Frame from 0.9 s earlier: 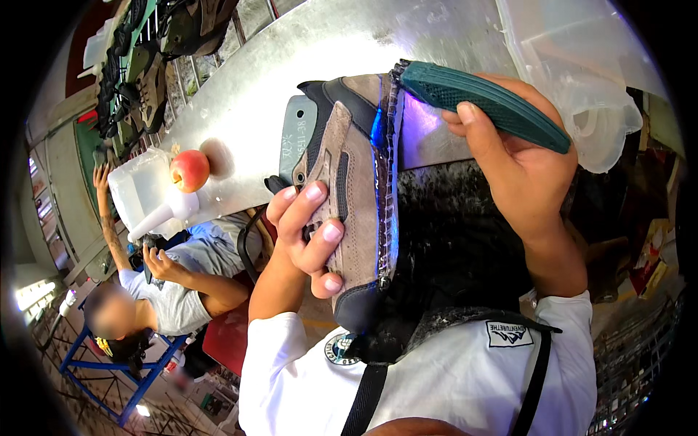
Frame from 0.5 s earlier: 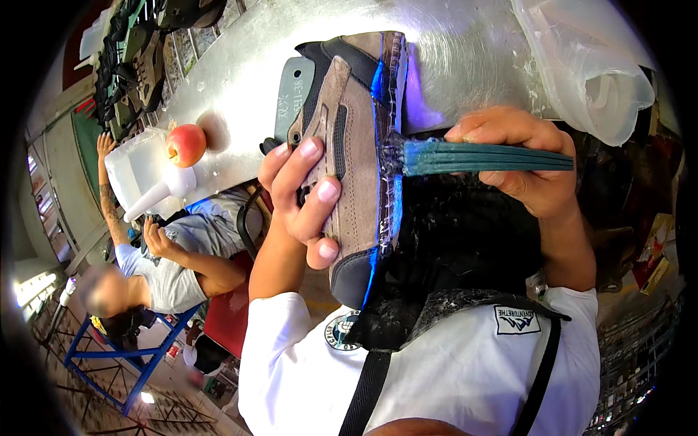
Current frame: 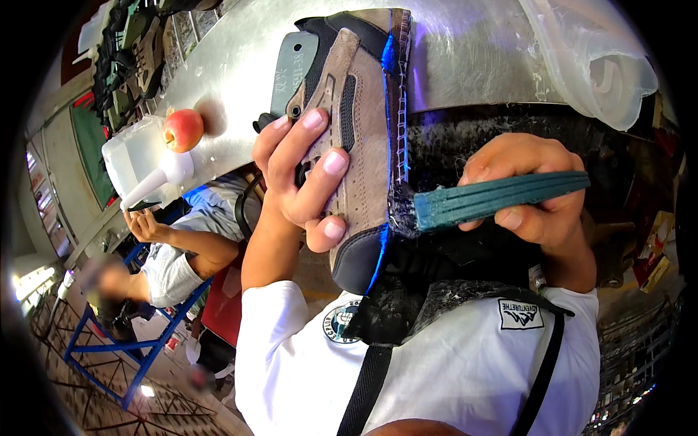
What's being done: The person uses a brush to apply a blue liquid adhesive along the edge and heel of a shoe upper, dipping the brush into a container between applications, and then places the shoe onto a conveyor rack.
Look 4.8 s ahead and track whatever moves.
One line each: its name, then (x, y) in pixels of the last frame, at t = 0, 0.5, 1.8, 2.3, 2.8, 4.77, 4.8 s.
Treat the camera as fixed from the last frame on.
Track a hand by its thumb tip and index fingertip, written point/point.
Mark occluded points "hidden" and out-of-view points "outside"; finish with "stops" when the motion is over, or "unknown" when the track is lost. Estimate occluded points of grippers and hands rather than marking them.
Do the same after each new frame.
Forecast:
brown and black shoe upper on a last: (358, 142) (361, 156) (366, 151) (389, 157) (482, 123) outside outside
teal-handled glue brush: (491, 197) (494, 259) (569, 208) (549, 341) (594, 390) hidden hidden
left hand: (361, 191)/(344, 217) (354, 191)/(344, 176) (351, 124)/(310, 101) (361, 116)/(323, 61) (409, 102)/outside unknown
right hand: (495, 211)/(482, 183) (488, 253)/(495, 230) (578, 245)/(561, 168) (548, 355)/(559, 302) (573, 406)/(627, 367) unknown

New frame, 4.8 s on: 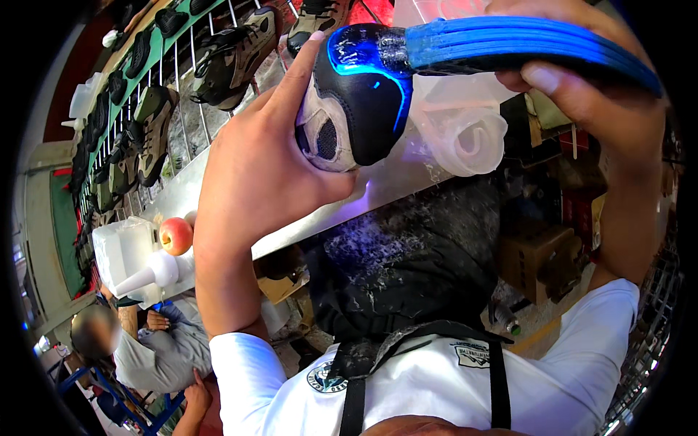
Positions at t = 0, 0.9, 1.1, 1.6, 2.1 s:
brown and black shoe upper on a last: (352, 98) (283, 108) (278, 110) (270, 114) (270, 116)
teal-handled glue brush: (518, 44) (388, 83) (382, 95) (381, 125) (377, 129)
left hand: (340, 164)/(325, 60) (299, 150)/(278, 89) (296, 146)/(274, 81) (288, 141)/(270, 86) (286, 143)/(267, 95)
right hand: (538, 82)/(492, 29) (395, 108)/(382, 57) (389, 119)/(377, 70) (387, 138)/(378, 99) (378, 143)/(366, 118)

